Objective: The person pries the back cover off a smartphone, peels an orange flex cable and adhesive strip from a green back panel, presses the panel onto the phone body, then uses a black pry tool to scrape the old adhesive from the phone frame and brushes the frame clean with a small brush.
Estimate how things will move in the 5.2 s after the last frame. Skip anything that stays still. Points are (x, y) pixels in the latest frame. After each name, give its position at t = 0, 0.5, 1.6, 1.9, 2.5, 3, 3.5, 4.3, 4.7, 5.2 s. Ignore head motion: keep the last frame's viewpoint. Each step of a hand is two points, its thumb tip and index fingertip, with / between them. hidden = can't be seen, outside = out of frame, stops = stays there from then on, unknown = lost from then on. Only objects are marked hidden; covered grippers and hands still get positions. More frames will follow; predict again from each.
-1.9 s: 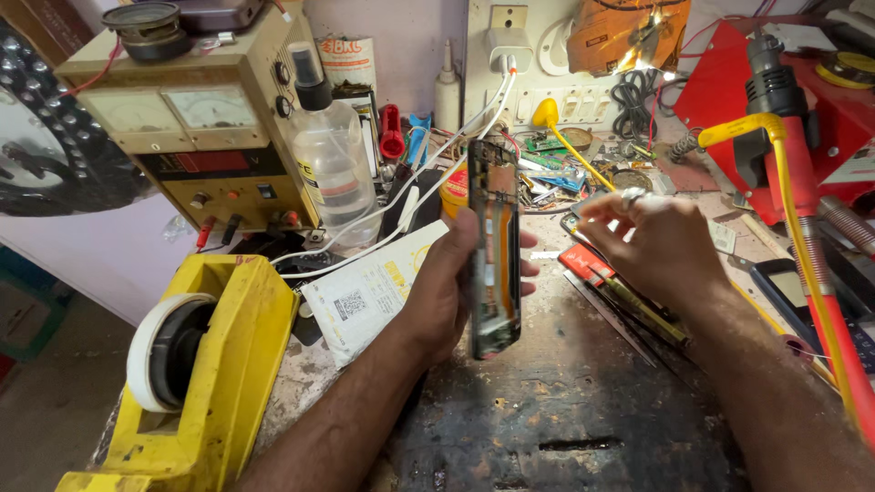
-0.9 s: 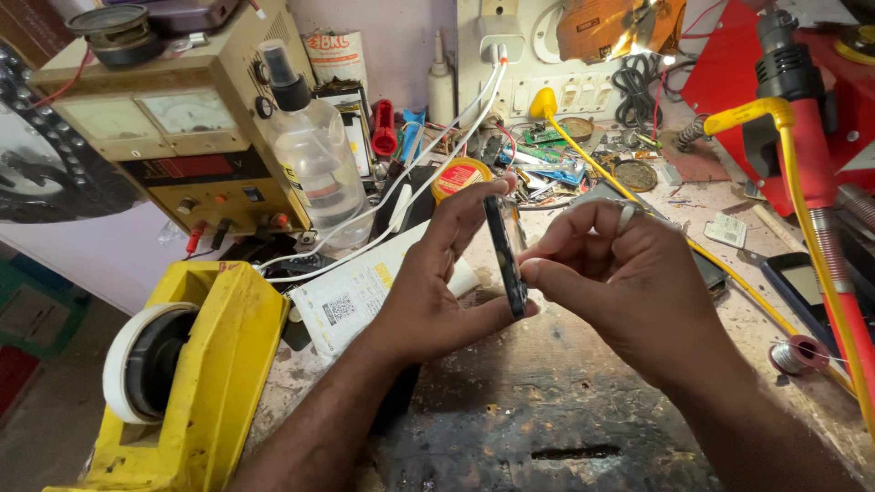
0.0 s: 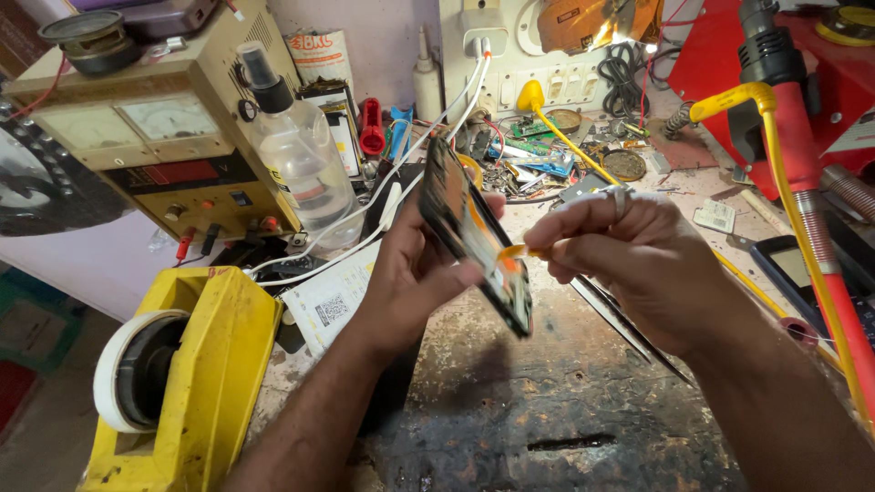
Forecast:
black phone frame with orange cable: (476, 239) (459, 258) (437, 217) (498, 130) (619, 194) (612, 222) (629, 247) stops
green panel with orange flex cable: (462, 246) (440, 261) (437, 219) (446, 236) (420, 223) (472, 210) (427, 218) (524, 181) (546, 218) (607, 271)
left hand: (476, 267)/(469, 184) (419, 220)/(481, 199) (425, 207)/(448, 184) (424, 204)/(458, 190) (378, 198)/(438, 158) (462, 252)/(490, 179) (369, 210)/(437, 148) (511, 271)/(517, 245) (514, 295)/(526, 244) (491, 343)/(515, 303)
right hand: (563, 251)/(544, 240) (525, 263)/(517, 250) (497, 314)/(499, 215) (533, 255)/(553, 164) (635, 267)/(696, 178) (616, 274)/(662, 200) (508, 259)/(515, 261) (545, 230)/(539, 221) (555, 225)/(572, 184) (644, 264)/(638, 245)

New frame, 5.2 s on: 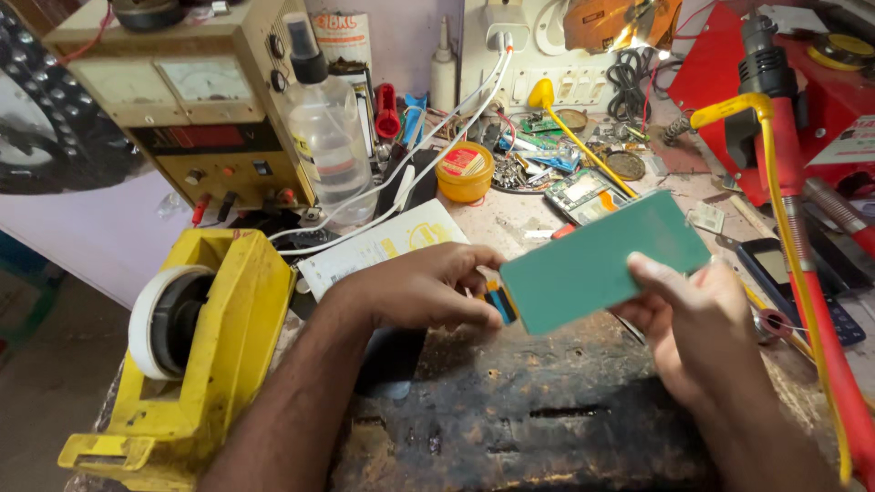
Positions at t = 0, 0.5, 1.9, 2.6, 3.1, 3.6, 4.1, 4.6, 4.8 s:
green panel with orange flex cable: (604, 262) (584, 348) (577, 362) (573, 362) (575, 363) (557, 332) (561, 335) (554, 323) (556, 323)
left hand: (493, 324)/(515, 289) (469, 323)/(499, 303) (478, 296)/(472, 230) (496, 288)/(455, 271) (506, 334)/(447, 303) (486, 256)/(474, 263) (475, 259)/(472, 237) (486, 239)/(483, 243) (493, 237)/(498, 244)
right hand: (639, 258)/(633, 240) (630, 345)/(635, 296) (529, 238)/(518, 231) (528, 229)/(524, 229) (534, 199)/(514, 198) (547, 201)/(533, 199) (524, 234)/(514, 209) (528, 210)/(517, 201) (531, 216)/(524, 193)

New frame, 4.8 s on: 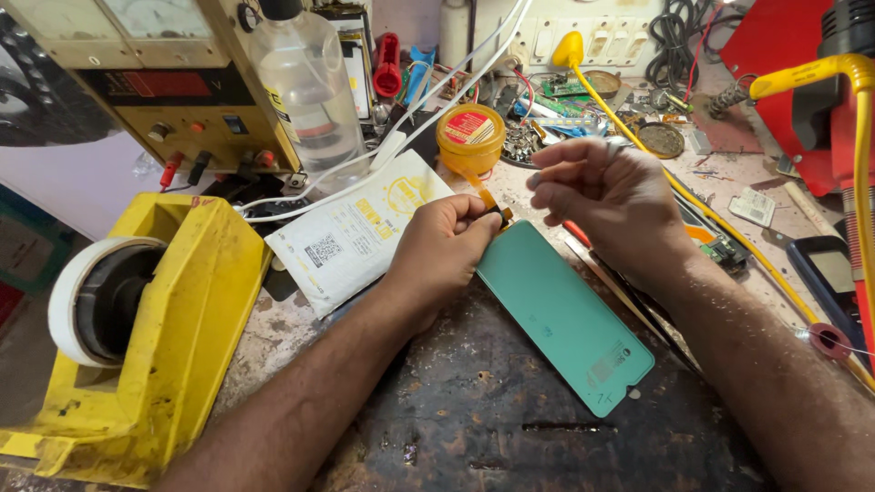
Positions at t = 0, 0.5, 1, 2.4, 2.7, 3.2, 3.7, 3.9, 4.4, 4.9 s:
small thin silver blade: (540, 202) (542, 180) hidden (514, 210) stops
right hand: (544, 195)/(539, 169) (544, 192)/(539, 176) (594, 150)/(597, 147) (526, 220)/(517, 212) (527, 217)/(519, 208) (524, 220)/(515, 213) (529, 207)/(516, 205) stops

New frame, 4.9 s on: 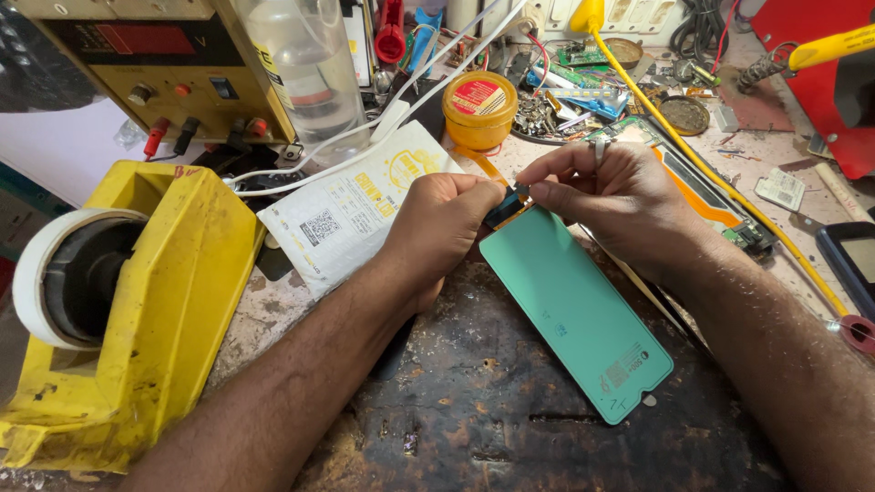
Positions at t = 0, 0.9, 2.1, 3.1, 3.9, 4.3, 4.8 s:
green panel with orange flex cable: (576, 314) (576, 313) (576, 319) (536, 228) (528, 213) stops
small thin silver blade: (522, 191) (524, 192) (546, 145) hidden hidden hidden hidden
left hand: (499, 194)/(511, 217) (501, 192)/(515, 213) (510, 197)/(524, 212) (544, 199)/(556, 175) (533, 196)/(550, 167) (531, 196)/(551, 146) (529, 195)/(550, 139)
right hand: (538, 194)/(522, 190) (536, 192)/(522, 191) (565, 158)/(551, 134) (584, 183)/(615, 75) (575, 198)/(572, 185) (568, 204)/(569, 197) (574, 200)/(573, 195)

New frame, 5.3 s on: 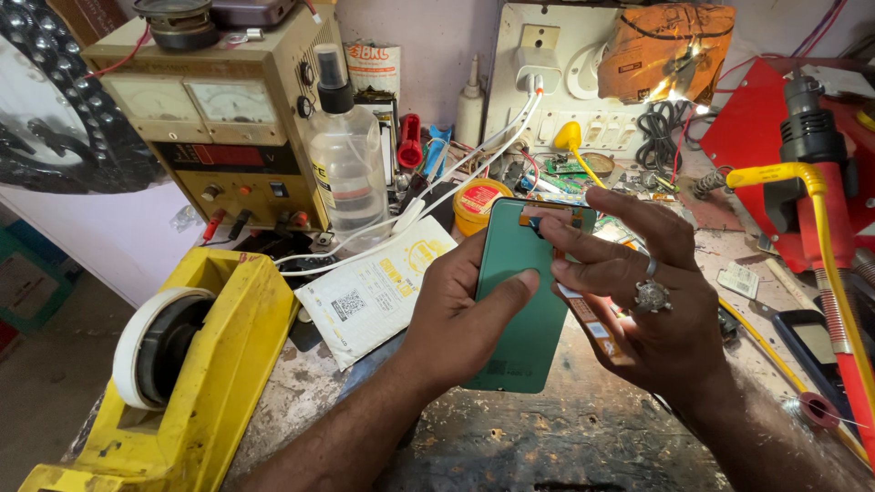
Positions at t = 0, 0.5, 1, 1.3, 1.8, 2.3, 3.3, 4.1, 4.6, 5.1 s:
green panel with orange flex cable: (524, 295) (525, 296) (524, 297) (523, 297) (523, 301) (522, 309) (552, 324) (563, 307) (502, 273) (533, 307)
left hand: (527, 280)/(543, 232) (528, 281)/(542, 230) (529, 280)/(545, 234) (529, 278)/(545, 230) (529, 280)/(545, 230) (528, 286)/(550, 236) (557, 315)/(568, 265) (541, 286)/(557, 258) (442, 207)/(440, 192) (444, 222)/(435, 224)
right hand: (557, 283)/(560, 270) (551, 285)/(556, 269) (551, 286)/(553, 266) (548, 288)/(552, 266) (550, 289)/(556, 271) (592, 272)/(564, 271) (584, 260)/(607, 202) (624, 216)/(627, 178) (570, 272)/(547, 262) (566, 298)/(555, 299)

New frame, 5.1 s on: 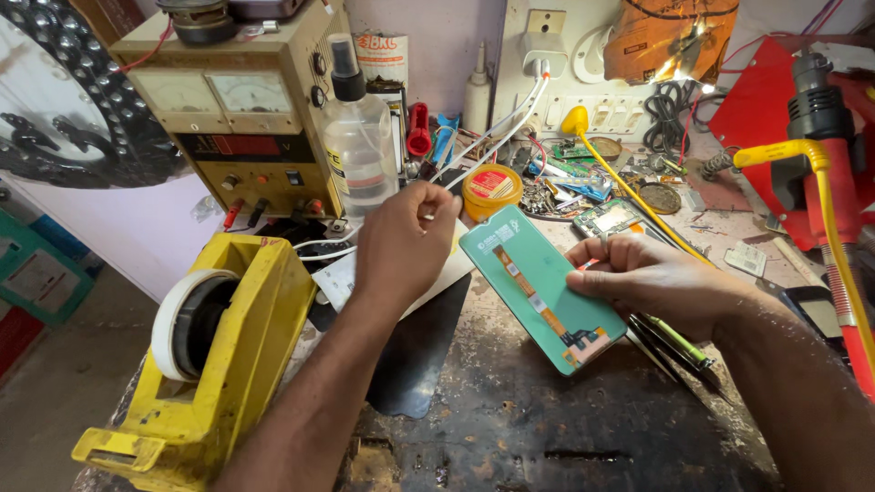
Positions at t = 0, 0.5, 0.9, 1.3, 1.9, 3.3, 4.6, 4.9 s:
green panel with orange flex cable: (541, 290) (565, 224) (565, 212) (583, 209) (559, 297) (540, 312) stops
white packet with yellow print and QR code: (396, 273) (400, 256) (399, 261) (440, 257) (537, 334) (546, 323) stops
yellow tape dispenser: (217, 353) (217, 353) (217, 353) (217, 353) (217, 353) (217, 353) (269, 340) (270, 342)
left hand: (454, 208)/(445, 211) (449, 285)/(408, 217) (435, 268)/(406, 210) (426, 200)/(396, 155) (479, 266)/(480, 232) (413, 412)/(335, 374) (328, 420)/(288, 387) (334, 416)/(295, 388)
right hand: (574, 280)/(563, 282) (599, 225)/(593, 220) (602, 220)/(590, 216) (619, 208)/(607, 206) (585, 289)/(567, 260) (560, 253)/(572, 234) (290, 337)/(321, 366) (305, 334)/(329, 350)

